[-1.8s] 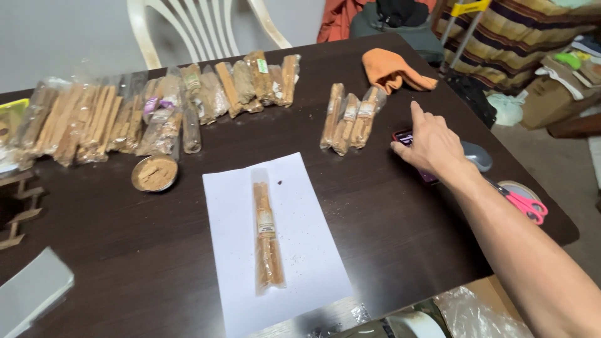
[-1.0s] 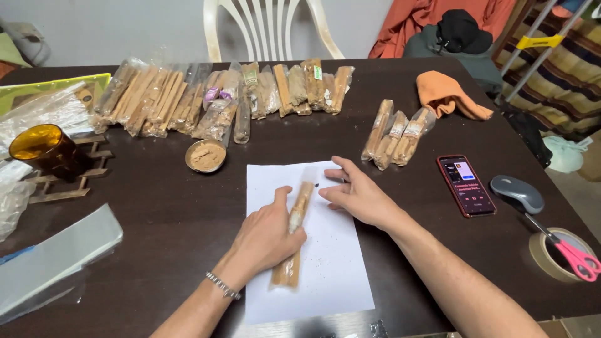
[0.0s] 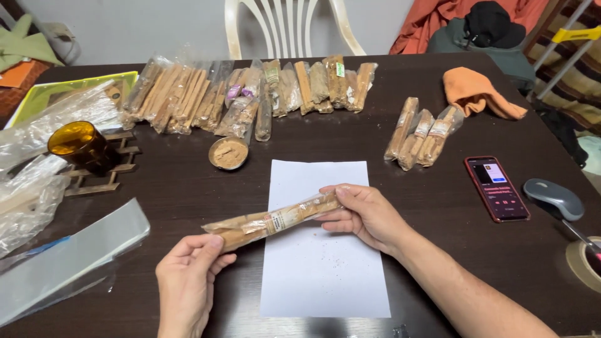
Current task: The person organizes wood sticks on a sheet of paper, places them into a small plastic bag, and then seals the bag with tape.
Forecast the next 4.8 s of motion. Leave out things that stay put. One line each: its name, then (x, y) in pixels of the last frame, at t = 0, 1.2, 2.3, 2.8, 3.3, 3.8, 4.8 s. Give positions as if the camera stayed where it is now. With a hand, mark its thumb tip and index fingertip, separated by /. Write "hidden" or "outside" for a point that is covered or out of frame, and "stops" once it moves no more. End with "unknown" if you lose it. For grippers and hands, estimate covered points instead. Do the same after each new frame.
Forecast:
clear plastic bag with label: (276, 221) (280, 191) (274, 234) (293, 236) (293, 238) (291, 242) (289, 244)
bunch of wood sticks: (276, 221) (280, 191) (292, 228) (302, 230) (305, 229) stops
white sheet of paper: (323, 235) (323, 235) (334, 229) (339, 221) stops
left hand: (220, 240)/(218, 240) (224, 165)/(221, 169) (231, 248)/(231, 250) (254, 268)/(251, 249) (261, 266)/(253, 272) (264, 274)/(250, 269) (268, 273)/(263, 278)
right hand: (338, 191)/(321, 193) (339, 220)/(325, 208) (345, 216)/(338, 198) (356, 201)/(346, 184) (355, 201)/(345, 184) (355, 203)/(346, 185) (359, 196)/(352, 179)

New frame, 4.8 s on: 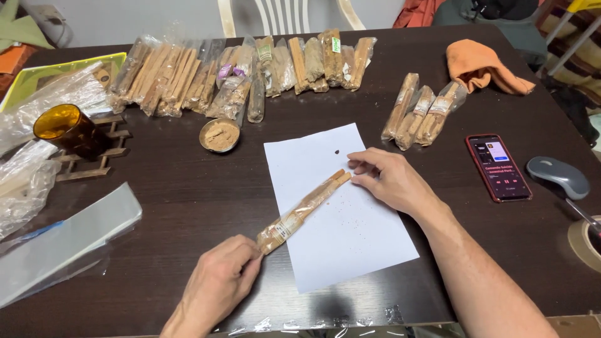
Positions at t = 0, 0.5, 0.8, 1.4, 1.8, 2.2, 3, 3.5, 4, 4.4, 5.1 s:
clear plastic bag with label: (285, 227) (298, 238) (310, 230) (322, 226) (322, 230) (322, 238) (316, 249) (314, 255) (312, 265) (310, 270) (307, 276)
bunch of wood sticks: (303, 210) (318, 215) (323, 209) (334, 204) (332, 206) (333, 206) (330, 207) (330, 207) (327, 207) stops
white sheet of paper: (334, 205) (337, 205) (327, 193) stops
left hand: (261, 256)/(255, 262) (280, 266)/(273, 270) (295, 262)/(286, 264) (309, 257)/(309, 255) (308, 271)/(297, 251) (310, 282)/(303, 272) (303, 295)/(297, 304) (312, 291)/(291, 275) (309, 280)/(306, 311) (305, 289)/(304, 316) (300, 298)/(293, 332)
right hand: (354, 178)/(347, 160) (394, 238)/(403, 209) (378, 275)/(375, 245) (318, 324)/(297, 271) (322, 294)/(296, 253) (322, 272)/(292, 249) (310, 283)/(287, 265) (331, 269)/(297, 260) (328, 273)/(299, 258) (326, 272)/(293, 260) (324, 266)/(295, 255)

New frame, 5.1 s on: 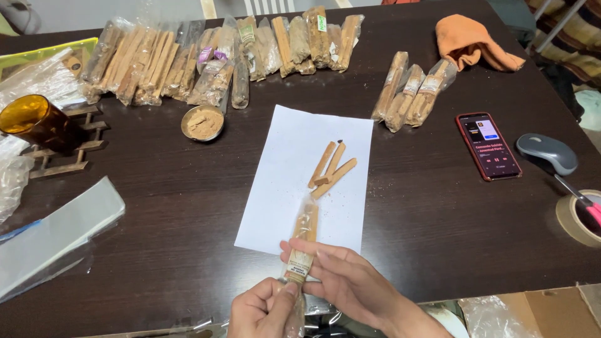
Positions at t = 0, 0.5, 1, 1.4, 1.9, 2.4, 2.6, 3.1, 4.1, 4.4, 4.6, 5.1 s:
clear plastic bag with label: (300, 263) (298, 265) (297, 264) (298, 269) (295, 278) (293, 283) (294, 286) (291, 294) (283, 314) (247, 317) (196, 275) (180, 237)
left hand: (294, 285)/(288, 318) (291, 291)/(285, 325) (299, 282)/(296, 298) (296, 268)/(301, 289) (295, 275)/(292, 304) (293, 280)/(289, 311) (293, 283)/(293, 313) (290, 292)/(288, 322) (281, 312)/outside (237, 316)/(238, 331) (196, 280)/(196, 278) (256, 195)/(249, 182)
right hand: (316, 251)/(287, 242) (318, 253)/(289, 241) (316, 255)/(289, 240) (319, 250)/(289, 242) (317, 246)/(290, 238) (317, 247)/(290, 237) (316, 246)/(289, 239) (317, 247)/(289, 239) (318, 247)/(292, 231) (318, 254)/(293, 244) (337, 257)/(315, 238) (362, 171)/(349, 122)

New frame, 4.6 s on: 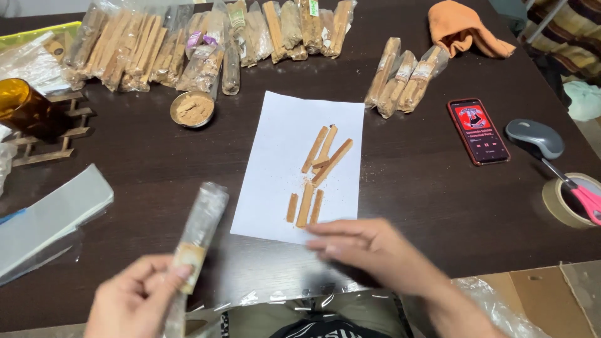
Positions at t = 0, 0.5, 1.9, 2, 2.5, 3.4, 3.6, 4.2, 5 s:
clear plastic bag with label: (188, 265) (171, 225) stops
bunch of wood sticks: (312, 179) (312, 179) (318, 178) (317, 179) (317, 181) (318, 182) (318, 181) (319, 177) (308, 167)
white sheet of paper: (301, 166) (306, 165) (307, 168) (307, 168) (307, 168) (307, 168) (307, 168) (307, 168) (312, 158)
small wood piece: (321, 164) (321, 164) (321, 164) (321, 164) (291, 149) (308, 170) (311, 171) (312, 175) (291, 157)
left hand: (188, 270)/(188, 268) (247, 183)/(240, 170) (300, 202)/(297, 187) (300, 204)/(302, 191) (284, 181)/(285, 171) (298, 184)/(294, 198) (301, 185)/(302, 192) (332, 204)/(303, 188) (277, 184)/(279, 152)
right hand: (329, 243)/(307, 226) (354, 159)/(341, 109) (341, 143)/(321, 116) (340, 142)/(320, 117) (341, 143)/(319, 118) (347, 152)/(320, 119) (345, 153)/(320, 120) (346, 153)/(317, 124) (336, 175)/(313, 141)

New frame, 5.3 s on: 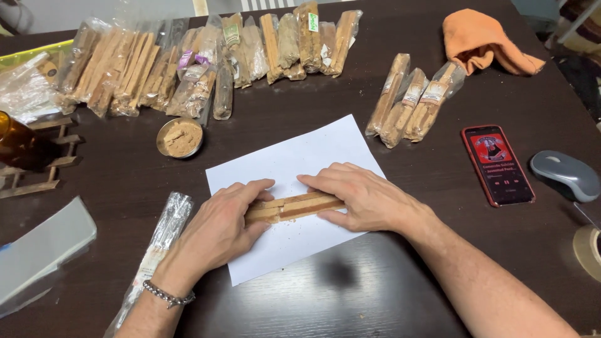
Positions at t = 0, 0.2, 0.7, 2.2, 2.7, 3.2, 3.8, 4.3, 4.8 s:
clear plastic bag with label: (150, 263) (150, 263) (150, 263) (150, 263) (150, 263) (145, 261) (119, 238) (82, 257) (82, 257)
left hand: (263, 227)/(273, 184) (263, 226)/(273, 183) (249, 235)/(243, 180) (258, 230)/(248, 188) (263, 227)/(267, 205) (198, 222)/(182, 190) (129, 237)/(90, 205) outside (66, 257)/(69, 227)
right hand: (321, 214)/(302, 182) (319, 215)/(301, 184) (315, 218)/(300, 180) (312, 221)/(299, 195) (312, 217)/(302, 199) (314, 197)/(311, 160) (328, 171)/(331, 168) (330, 157)/(331, 149) (346, 150)/(343, 146)

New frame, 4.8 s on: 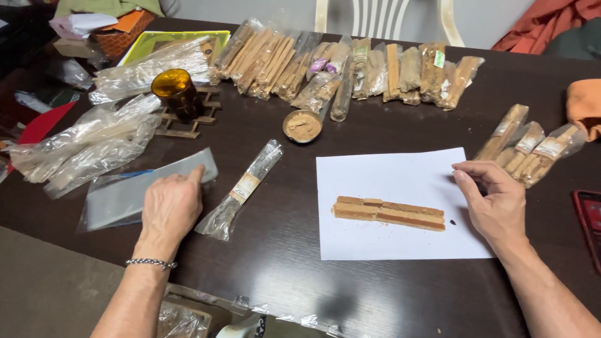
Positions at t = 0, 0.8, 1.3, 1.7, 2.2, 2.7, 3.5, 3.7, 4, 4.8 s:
plain clear plastic bag: (146, 192) (177, 154) (344, 254) (358, 251) (342, 243) (335, 290) (295, 326) (288, 323) (295, 318) (290, 308)
left hand: (192, 191)/(201, 168) (167, 137)/(164, 141) (358, 266)/(341, 250) (298, 268)/(290, 269) (257, 241)/(255, 240) (237, 244)/(233, 252) (226, 306)/(233, 296) unknown
right hand: (459, 172)/(456, 168) (474, 166)/(472, 162) (352, 266)/(353, 237) (434, 221)/(430, 224) (444, 235)/(436, 245) (428, 276)/(425, 233) (347, 299)/(347, 277) (371, 329)/(369, 322) (405, 307)/(403, 322) (396, 321)/outside

